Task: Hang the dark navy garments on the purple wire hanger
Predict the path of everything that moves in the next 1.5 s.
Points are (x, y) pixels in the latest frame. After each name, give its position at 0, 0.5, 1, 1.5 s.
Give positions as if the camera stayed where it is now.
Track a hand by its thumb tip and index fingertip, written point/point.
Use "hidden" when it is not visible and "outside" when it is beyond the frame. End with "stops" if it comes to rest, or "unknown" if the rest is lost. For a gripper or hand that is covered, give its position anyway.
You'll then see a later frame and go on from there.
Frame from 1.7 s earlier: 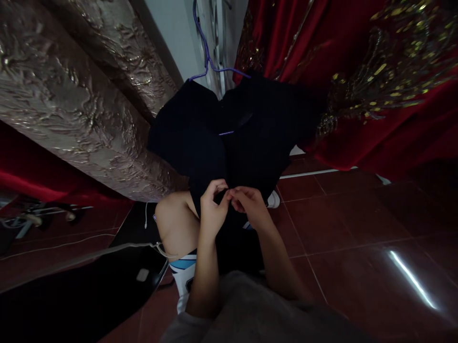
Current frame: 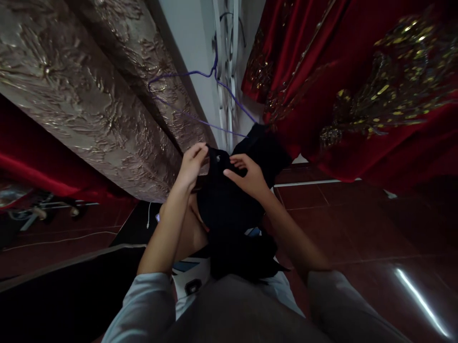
dark navy garment: (233, 191) (230, 188) (232, 184) (237, 175)
purple wire hanger: (215, 84) (215, 84) (215, 84) (236, 83)
left hand: (209, 149)/(209, 151) (215, 178)/(207, 186) (185, 178)/(183, 180) (183, 162)/(181, 166)
right hand: (226, 171)/(229, 162) (228, 144)/(227, 145) (248, 139)/(247, 140) (262, 132)/(261, 134)

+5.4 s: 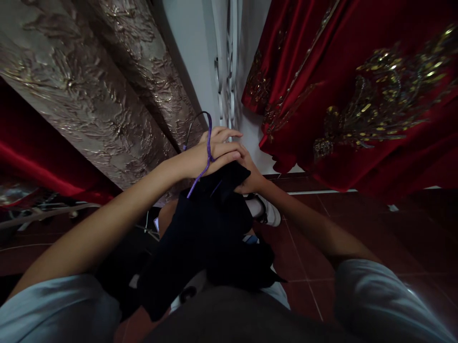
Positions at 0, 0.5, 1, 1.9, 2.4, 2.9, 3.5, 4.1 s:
dark navy garment: (204, 224) (204, 217) (222, 160) (222, 163) (228, 167) (228, 159) stops
purple wire hanger: (210, 160) (221, 155) (247, 81) (238, 89) (237, 101) stops
left hand: (239, 156)/(246, 157) (227, 162)/(236, 136) (180, 150)/(182, 147) (190, 176)/(185, 172) (191, 192)/(192, 187) (211, 199)/(203, 187) (231, 202)/(234, 197) (232, 204)/(236, 198)
right hand: (226, 185)/(226, 149) (232, 176)/(237, 146) (259, 133)/(278, 87) (266, 145)/(271, 102) (252, 160)/(263, 128) (231, 195)/(232, 196) (235, 196)/(239, 206) (234, 201)/(236, 208)

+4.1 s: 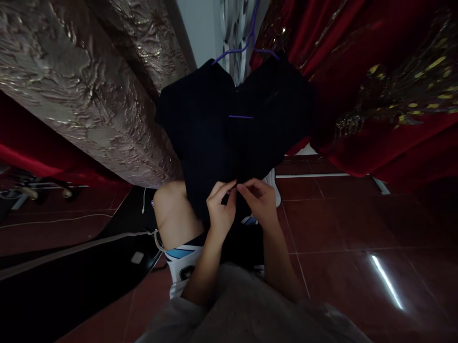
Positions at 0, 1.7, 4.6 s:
dark navy garment: (230, 133) (261, 148) (269, 110)
purple wire hanger: (249, 53) (249, 53) outside
right hand: (238, 185)/(240, 193) (256, 160)/(252, 165) (415, 53)/(395, 80)

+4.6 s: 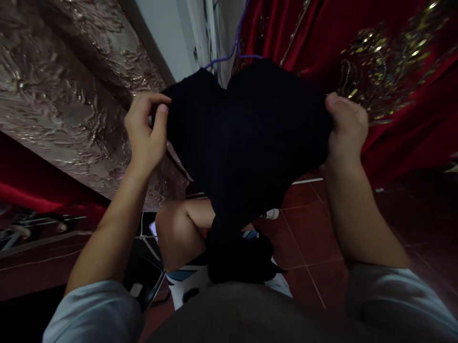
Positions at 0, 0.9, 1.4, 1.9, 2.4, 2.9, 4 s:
dark navy garment: (240, 138) (211, 178) (223, 168) (229, 153) (226, 154) (226, 153) (233, 160)
purple wire hanger: (236, 57) (183, 120) (202, 97) stops
left hand: (172, 106)/(171, 100) (164, 127)/(143, 107) (212, 181)/(209, 160) (230, 206)/(233, 201) (209, 201)/(200, 199) (222, 199)/(222, 198) (175, 161)/(173, 167)
right hand: (328, 94)/(324, 111) (258, 103)/(256, 118) (300, 120)/(292, 128) (228, 193)/(228, 204) (223, 196)/(226, 209) (220, 180)/(219, 190) (210, 173)/(214, 184)

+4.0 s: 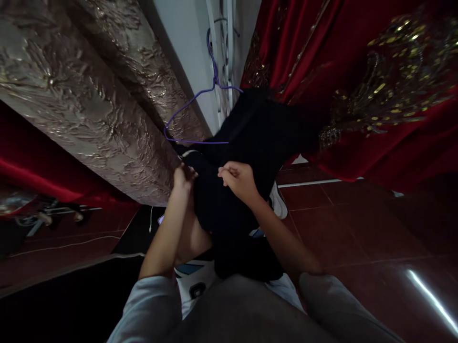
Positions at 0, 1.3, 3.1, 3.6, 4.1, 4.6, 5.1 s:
dark navy garment: (243, 157) (230, 186) (247, 151) (246, 148) (241, 155) (236, 165) (216, 229)
purple wire hanger: (216, 91) (216, 91) (215, 82) (220, 85) (208, 94) (184, 108) (209, 173)
left hand: (184, 157)/(183, 163) (192, 173)/(189, 179) (171, 103)/(176, 108) (186, 122)/(184, 120) (184, 120)/(189, 115) (184, 124)/(189, 121) (238, 164)/(237, 169)
right hand: (220, 170)/(224, 180) (253, 133)/(257, 139) unknown

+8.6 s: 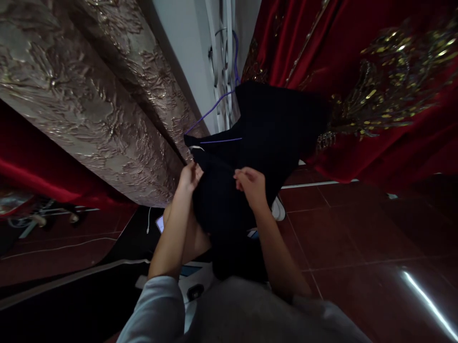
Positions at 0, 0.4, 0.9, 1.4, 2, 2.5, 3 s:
dark navy garment: (243, 157) (236, 201) (239, 190) (238, 183) (240, 168) (248, 159) (244, 151)
left hand: (202, 161)/(201, 163) (232, 163)/(231, 163) (228, 191)/(223, 192) (196, 178)/(193, 183) (198, 123)/(198, 116) (201, 109)/(197, 103) (190, 118)/(186, 119)
right hand: (237, 171)/(237, 180) (237, 181)/(243, 169) (238, 133)/(233, 126) (266, 136)/(276, 145) (283, 136)/(283, 115) unknown

